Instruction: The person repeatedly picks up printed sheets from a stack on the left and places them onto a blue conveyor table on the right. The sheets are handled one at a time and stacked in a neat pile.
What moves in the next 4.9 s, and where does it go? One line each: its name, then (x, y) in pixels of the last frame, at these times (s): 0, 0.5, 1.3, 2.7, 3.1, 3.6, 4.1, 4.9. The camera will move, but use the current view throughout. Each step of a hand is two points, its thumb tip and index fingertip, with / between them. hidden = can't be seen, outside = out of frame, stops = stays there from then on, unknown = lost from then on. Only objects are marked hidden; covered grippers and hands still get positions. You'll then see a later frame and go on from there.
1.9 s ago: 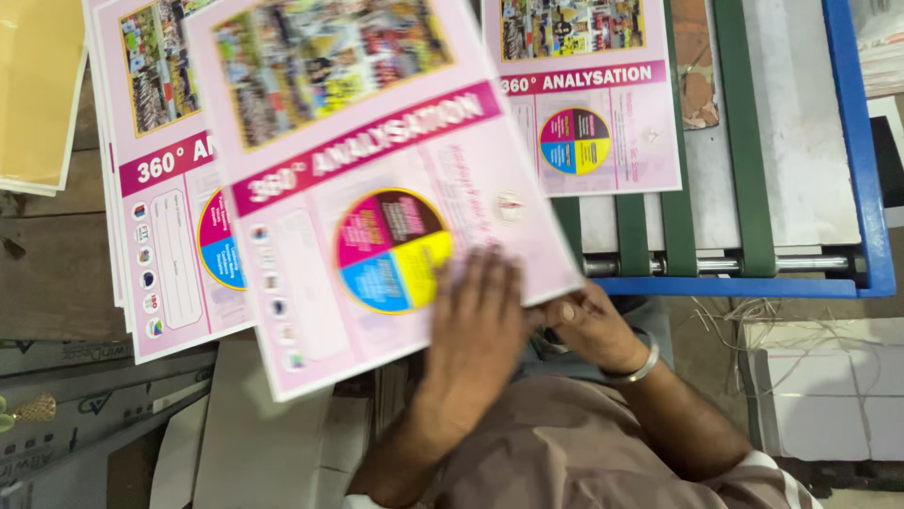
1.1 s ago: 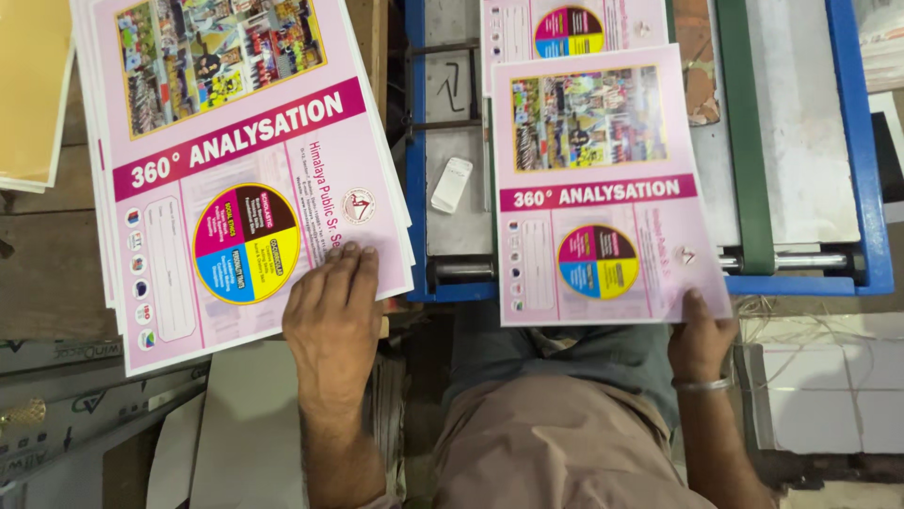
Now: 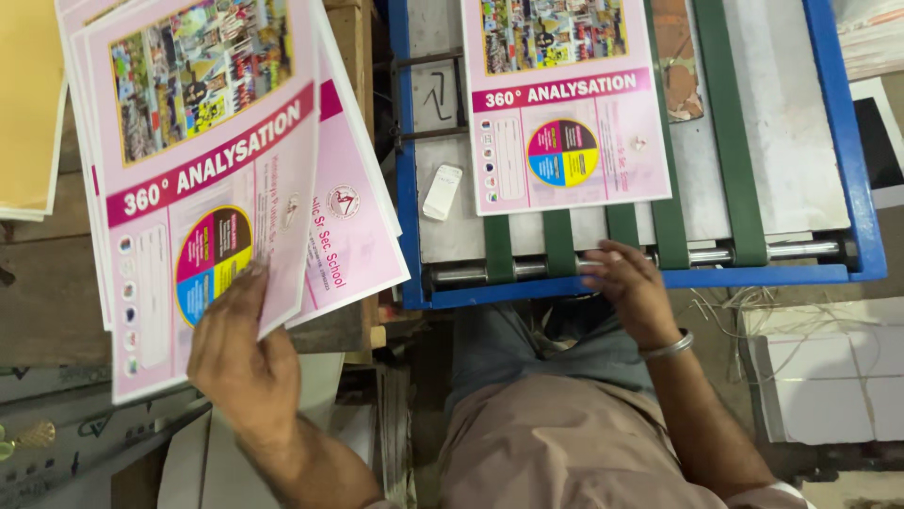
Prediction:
pink printed sheet: (215, 158) (410, 153) (574, 173) (494, 42) (494, 42) hidden hidden hidden
pink printed sheet: (346, 198) (346, 198) (224, 151) (559, 152) (582, 197) (575, 129) (578, 35) (578, 35)
pink printed sheet: hidden hidden hidden (171, 167) (208, 130) (231, 137) (292, 150) (585, 175)
pink printed sheet: hidden hidden hidden hidden hidden hidden (129, 191) (217, 116)
left hand: (274, 313)/(261, 264) (455, 328)/(426, 280) (369, 292)/(336, 253) (348, 254)/(315, 213) (333, 267)/(328, 233) (370, 291)/(355, 246) (417, 290)/(411, 243) (325, 261)/(325, 220)
right hand: (613, 254)/(600, 243) (576, 241)/(573, 216) (657, 275)/(664, 258) (671, 237)/(679, 203) (676, 302)/(687, 282) (658, 222)/(662, 212) (561, 279)/(538, 253) (662, 280)/(672, 262)

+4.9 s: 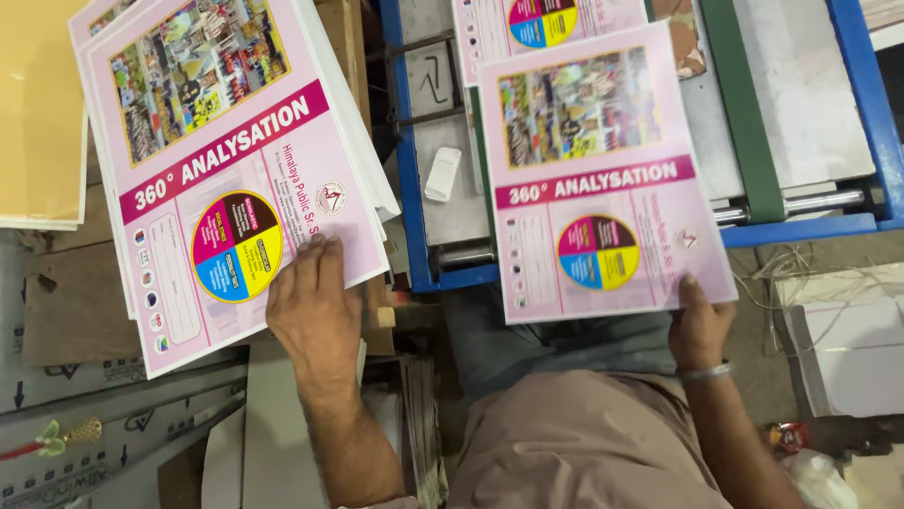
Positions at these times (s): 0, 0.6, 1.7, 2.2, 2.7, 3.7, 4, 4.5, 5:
pink printed sheet: (595, 174) (573, 127) (552, 6) hidden hidden hidden hidden hidden hidden
pink printed sheet: (223, 147) (224, 165) (292, 136) (575, 81) (582, 118) (558, 14) (558, 14) (558, 14) hidden
pink printed sheet: hidden hidden (144, 185) (219, 146) (229, 152) (347, 116) (509, 91) (570, 108) (533, 7)
pink printed sheet: hidden hidden hidden hidden hidden (171, 180) (171, 180) (231, 150) (232, 158)
left hand: (336, 277)/(333, 238) (341, 290)/(338, 251) (439, 282)/(431, 236) (378, 278)/(351, 239) (366, 287)/(358, 266) (507, 321)/(476, 269) (389, 299)/(347, 255) (369, 287)/(352, 262) (335, 319)/(325, 272)
right hand: (684, 277)/(695, 257) (656, 207)/(660, 199) (552, 257)/(523, 229) (681, 176)/(685, 161) (679, 215)/(683, 202) (543, 246)/(536, 233) (674, 188)/(680, 165) (696, 245)/(704, 226) (628, 214)/(620, 205)

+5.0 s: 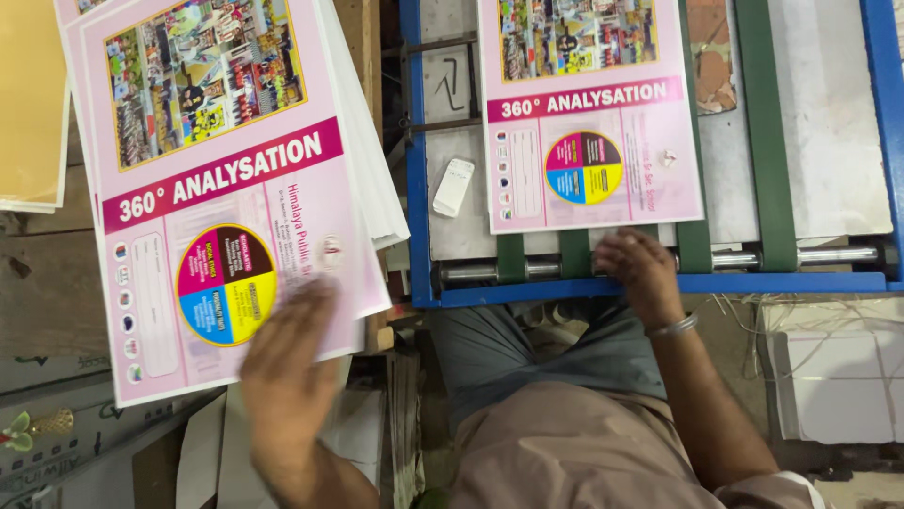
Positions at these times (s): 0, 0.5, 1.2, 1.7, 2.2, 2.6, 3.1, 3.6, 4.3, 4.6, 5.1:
pink printed sheet: (223, 170) (356, 156) (593, 173) (589, 134) (497, 95) (497, 95) hidden hidden hidden hidden hidden
pink printed sheet: hidden (155, 183) (219, 159) (224, 161) (213, 173) (320, 167) (598, 115) (592, 149) (580, 37) stops
pink printed sheet: hidden hidden hidden hidden hidden (136, 202) (212, 162) (239, 168) (250, 164) (367, 149) (597, 139)
pink printed sheet: hidden hidden hidden hidden hidden hidden hidden hidden (109, 206) (109, 206) (218, 150)
left hand: (324, 340)/(317, 291) (531, 347)/(507, 288) (362, 304)/(357, 278) (383, 329)/(366, 281) (350, 339)/(343, 289) (500, 320)/(480, 271) (328, 321)/(317, 279) (353, 316)/(350, 276) (383, 329)/(367, 284) (510, 349)/(485, 293) (363, 296)/(347, 264)
right hand: (626, 239)/(619, 228) (535, 282)/(519, 254) (703, 281)/(714, 259) (689, 224)/(692, 221) (640, 251)/(627, 242) (534, 306)/(509, 259) (699, 214)/(716, 186) (680, 249)/(688, 236) (570, 269)/(551, 245) (543, 270)/(530, 242) (704, 242)/(715, 221)

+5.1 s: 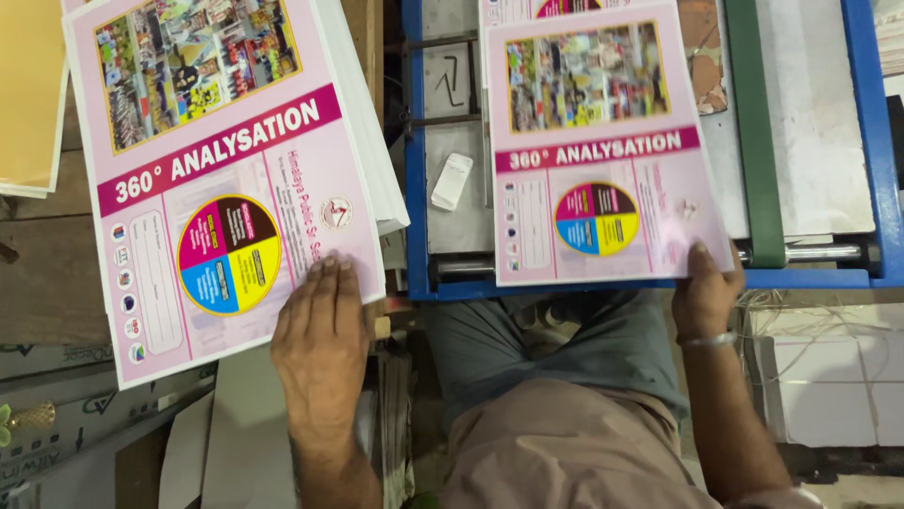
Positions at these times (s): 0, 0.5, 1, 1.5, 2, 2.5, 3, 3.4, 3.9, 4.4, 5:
pink printed sheet: (597, 143) (591, 142) (583, 64) (583, 64) (583, 64) (583, 64) hidden hidden hidden hidden hidden
pink printed sheet: (219, 147) (230, 159) (200, 174) (404, 153) (595, 164) (589, 144) (573, 60) (573, 60) (573, 60) (573, 60) hidden
pink printed sheet: hidden hidden (320, 215) (320, 215) (213, 151) (218, 161) (190, 154) (354, 157) (605, 150) (588, 160) (574, 87)
pink printed sheet: hidden hidden hidden hidden hidden hidden (301, 201) (301, 201) (198, 141) (207, 145) (196, 164)
left hand: (361, 296)/(346, 264) (348, 303)/(342, 275) (277, 347)/(257, 298) (473, 343)/(441, 292) (365, 311)/(354, 273) (361, 300)/(343, 274) (263, 311)/(247, 271) (514, 344)/(491, 286) (320, 298)/(320, 266) (337, 293)/(330, 262) (308, 334)/(301, 286)
right hand: (697, 246)/(708, 225) (683, 246)/(688, 238) (623, 246)/(614, 237) (585, 251)/(575, 228) (699, 272)/(704, 255) (683, 251)/(686, 244) (615, 249)/(601, 238) (547, 270)/(530, 251) (713, 261)/(715, 246) (691, 272)/(691, 258) (665, 204)/(686, 181)

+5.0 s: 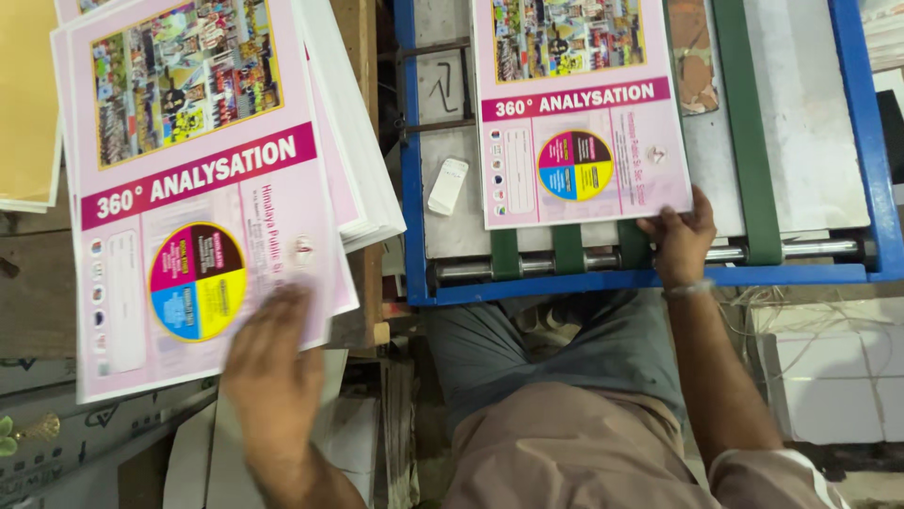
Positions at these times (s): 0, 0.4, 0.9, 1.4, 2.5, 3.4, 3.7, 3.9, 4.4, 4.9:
pink printed sheet: (576, 93) (571, 32) (571, 32) hidden hidden hidden hidden hidden hidden hidden
pink printed sheet: (199, 170) (195, 167) (345, 141) (602, 136) (574, 22) (574, 22) hidden hidden hidden hidden
pink printed sheet: hidden hidden (131, 177) (194, 141) (186, 148) (593, 167) (589, 134) (587, 105) (575, 53) (575, 53)
pink printed sheet: hidden hidden hidden hidden (306, 241) (215, 144) (221, 147) (223, 144) (358, 157) (590, 135)
pink printed sheet: hidden hidden hidden hidden hidden hidden hidden hidden (145, 129) (201, 110)
left hand: (309, 338)/(302, 290) (316, 339)/(309, 290) (506, 333)/(489, 280) (309, 306)/(311, 275) (252, 330)/(242, 286) (361, 292)/(336, 263) (335, 305)/(321, 263) (333, 316)/(328, 269) (495, 328)/(490, 281) (330, 251)/(308, 218)
right hand: (667, 210)/(688, 187) (678, 167)/(711, 143) (519, 276)/(501, 256) (703, 243)/(707, 223) (575, 247)/(558, 226) (681, 272)/(691, 251) (670, 231)/(678, 216) (656, 212)/(649, 207) (531, 310)/(502, 271) (687, 237)/(694, 216)

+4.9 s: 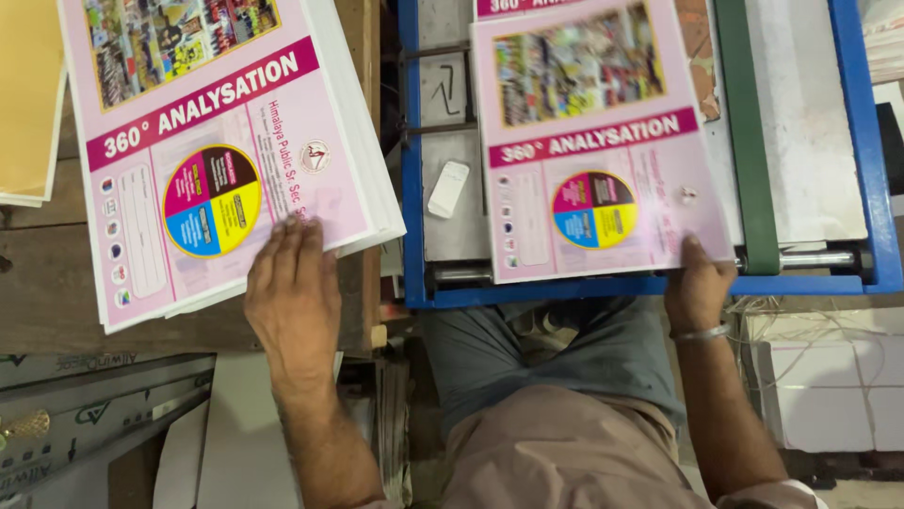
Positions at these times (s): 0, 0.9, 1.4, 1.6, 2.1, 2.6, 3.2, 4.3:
pink printed sheet: (593, 131) (589, 111) (521, 77) (521, 77) (521, 77) (521, 77) hidden hidden
pink printed sheet: (203, 102) (225, 112) (359, 127) (445, 92) (614, 179) (591, 157) (577, 76) (577, 76)
pink printed sheet: hidden hidden (100, 144) (100, 144) (186, 102) (235, 114) (231, 114) (593, 184)
pink printed sheet: hidden hidden hidden hidden hidden hidden (364, 176) (230, 108)
left hand: (332, 246)/(310, 212) (331, 269)/(329, 230) (500, 298)/(495, 249) (467, 299)/(423, 235) (344, 219)/(314, 177) (339, 247)/(337, 235) (312, 276)/(307, 229) (346, 249)/(339, 229)
right hand: (687, 235)/(695, 214) (665, 228)/(661, 215) (551, 282)/(526, 238) (590, 227)/(597, 187) (706, 290)/(722, 261) (674, 263)/(682, 248) (616, 247)/(609, 227) (679, 299)/(688, 278)

